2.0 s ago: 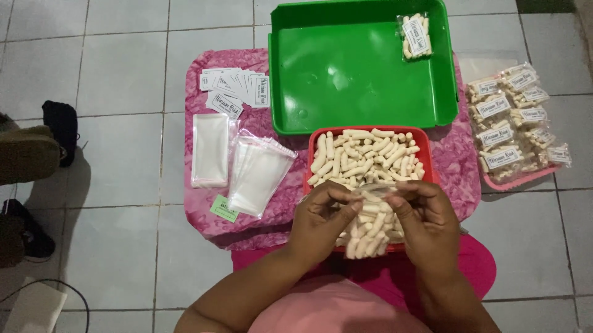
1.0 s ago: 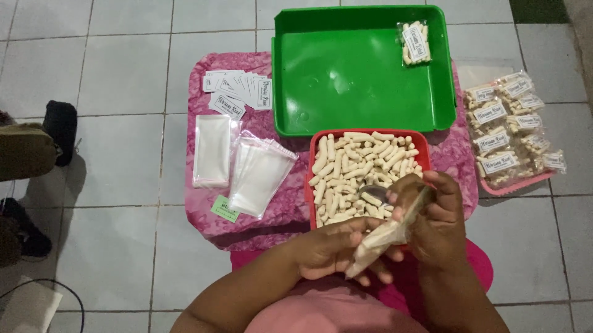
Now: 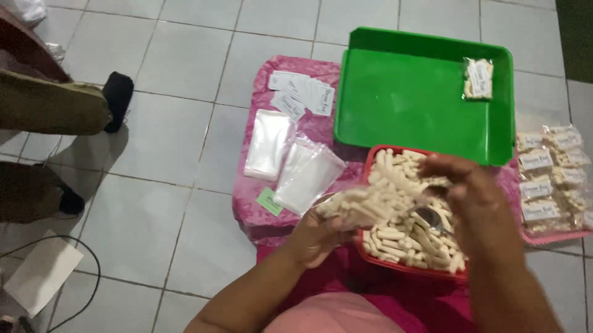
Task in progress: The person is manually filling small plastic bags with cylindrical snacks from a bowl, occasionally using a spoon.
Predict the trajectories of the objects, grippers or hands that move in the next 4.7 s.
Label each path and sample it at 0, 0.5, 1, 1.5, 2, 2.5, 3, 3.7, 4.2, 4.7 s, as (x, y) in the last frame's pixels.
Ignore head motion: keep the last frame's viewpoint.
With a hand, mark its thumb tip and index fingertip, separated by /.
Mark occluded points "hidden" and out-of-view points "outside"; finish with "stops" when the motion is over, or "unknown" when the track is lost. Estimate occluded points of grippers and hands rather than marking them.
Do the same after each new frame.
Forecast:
clear bag filled with snacks: (363, 203) (279, 198) (278, 190) (280, 191) (283, 194) (345, 190) (352, 189) (356, 189) (352, 191) (350, 191)
small stack of white labels: (322, 99) (322, 99) (323, 101) (322, 101) (422, 87) (489, 219) (497, 217) (495, 211) stops
left hand: (343, 226)/(354, 202) (268, 216)/(277, 195) (264, 206)/(274, 186) (269, 206)/(276, 188) (271, 209)/(277, 188) (326, 202)/(330, 183) (338, 202)/(341, 186) (341, 203)/(343, 183) (337, 203)/(340, 186) (336, 203)/(337, 184)
right hand: (440, 187)/(426, 166) (335, 101)/(329, 95) (332, 116)/(326, 87) (329, 109)/(324, 88) (426, 108)/(423, 86) (479, 233)/(483, 208) (479, 229)/(492, 212) (483, 234)/(498, 220) (497, 229)/(500, 223) (496, 224)/(503, 208)

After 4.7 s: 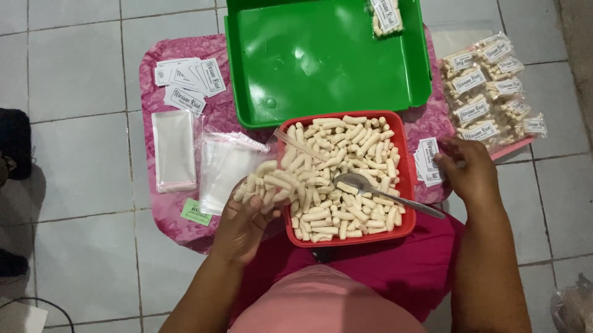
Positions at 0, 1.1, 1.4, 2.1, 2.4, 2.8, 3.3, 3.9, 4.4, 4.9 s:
clear bag filled with snacks: (273, 181) (293, 176) (299, 180) (301, 186) (298, 185) (303, 185) (307, 185) (307, 187) (311, 189) (316, 194)
white printed label: (431, 159) (455, 151) (393, 125) (367, 133) (357, 149) (343, 165) (347, 176) (340, 175) (317, 195) (319, 199)
left hand: (257, 201)/(260, 176) (277, 201)/(284, 178) (282, 206)/(286, 181) (284, 207)/(295, 186) (285, 204)/(294, 185) (289, 206)/(291, 178) (283, 199)/(297, 179) (282, 197)/(298, 179) (285, 199)/(300, 176) (283, 192)/(306, 176)
right hand: (439, 163)/(444, 143) (471, 152)/(496, 122) (408, 127)/(435, 101) (381, 134)/(400, 104) (372, 151)/(388, 122) (366, 158)/(367, 135) (375, 171)/(384, 157) (390, 181)/(373, 171) (366, 190)/(345, 191) (369, 195)/(348, 197)

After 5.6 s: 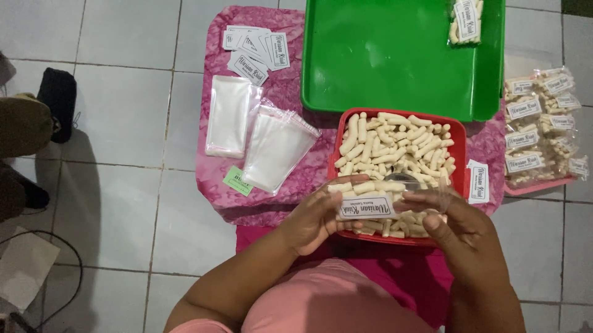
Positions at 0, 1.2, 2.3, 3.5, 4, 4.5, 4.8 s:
clear bag filled with snacks: (372, 199) (393, 223) (392, 216) (387, 225) (389, 220) (386, 225) (383, 221)
white printed label: (365, 206) (378, 222) hidden hidden hidden hidden hidden
left hand: (342, 198)/(362, 178) (341, 218)/(349, 179) (377, 206)/(375, 197) (376, 209)/(380, 200) (381, 205)/(380, 200) (386, 209)/(383, 198) (383, 205)/(381, 199)
right hand: (425, 221)/(409, 201) (430, 231)/(440, 212) (417, 233)/(434, 195) (422, 218)/(455, 173) (419, 207)/(418, 194) (430, 203)/(419, 193) (411, 209)/(412, 201)

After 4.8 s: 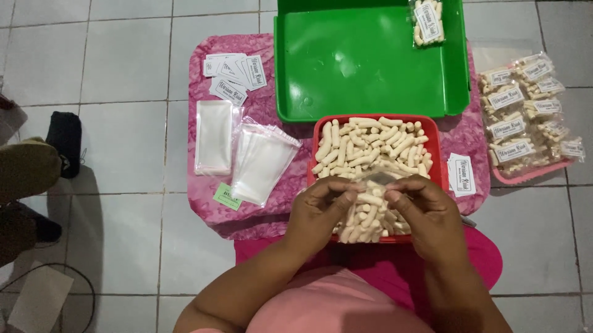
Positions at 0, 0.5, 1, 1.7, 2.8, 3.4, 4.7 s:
clear bag filled with snacks: (365, 213) (366, 216) (364, 219) (360, 225) (354, 226) (366, 214) (378, 168)
white printed label: hidden hidden hidden hidden hidden (364, 228) (384, 175)
left hand: (359, 196)/(358, 191) (355, 198)/(354, 191) (367, 206)/(367, 196) (356, 205)/(357, 198) (354, 200)/(363, 184) (333, 191)/(349, 168) (361, 208)/(352, 177)
right hand: (392, 199)/(393, 191) (394, 199)/(391, 189) (380, 209)/(378, 194) (392, 210)/(386, 202) (388, 222)/(377, 212) (392, 226)/(390, 191) (385, 177)/(386, 162)

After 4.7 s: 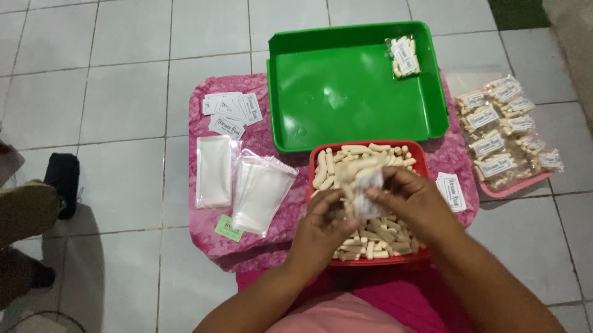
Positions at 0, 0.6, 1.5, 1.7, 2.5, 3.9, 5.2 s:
clear bag filled with snacks: (363, 188) (374, 75) (370, 66) (379, 70) stops
white printed label: (369, 193) (375, 74) (370, 64) (379, 65) stops
empty clear plastic bag: hidden hidden hidden hidden hidden (222, 151) (375, 235)
left hand: (354, 226)/(343, 198) (272, 233)/(264, 209) (276, 231)/(270, 210) (275, 230)/(268, 208) (272, 212)/(266, 191) (232, 172)/(231, 172) (347, 237)/(343, 237)
right hand: (375, 195)/(374, 181) (379, 77)/(384, 81) (374, 70)/(388, 55) (386, 93)/(380, 79) (480, 165)/(474, 146) (507, 213)/(505, 194) (398, 229)/(401, 228)

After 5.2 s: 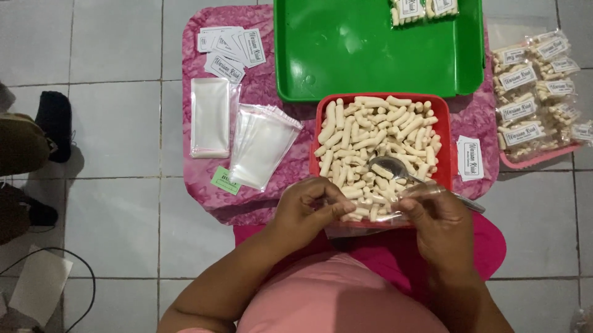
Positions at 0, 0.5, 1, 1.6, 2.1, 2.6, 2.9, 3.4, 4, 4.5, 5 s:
empty clear plastic bag: (378, 209) (367, 210) (366, 208) (366, 203) (375, 210) (376, 213) (370, 216) (379, 202) (368, 208) stops
left hand: (347, 209)/(341, 209) (342, 201)/(334, 194) (346, 208)/(343, 201) (339, 201)/(331, 201) (346, 203)/(341, 198) (339, 197)/(339, 197) (324, 185)/(333, 183) (349, 242)/(340, 182) (338, 198)/(331, 198) (333, 196)/(327, 196) (336, 195)/(333, 186)
right hand: (403, 204)/(407, 203) (410, 199)/(427, 172) (396, 205)/(406, 197) (404, 211)/(420, 196) (374, 241)/(367, 221) (372, 241)/(366, 209) (386, 265)/(372, 228) (414, 216)/(407, 209) (373, 259)/(366, 214) (398, 231)/(382, 214) (379, 239)/(380, 198)

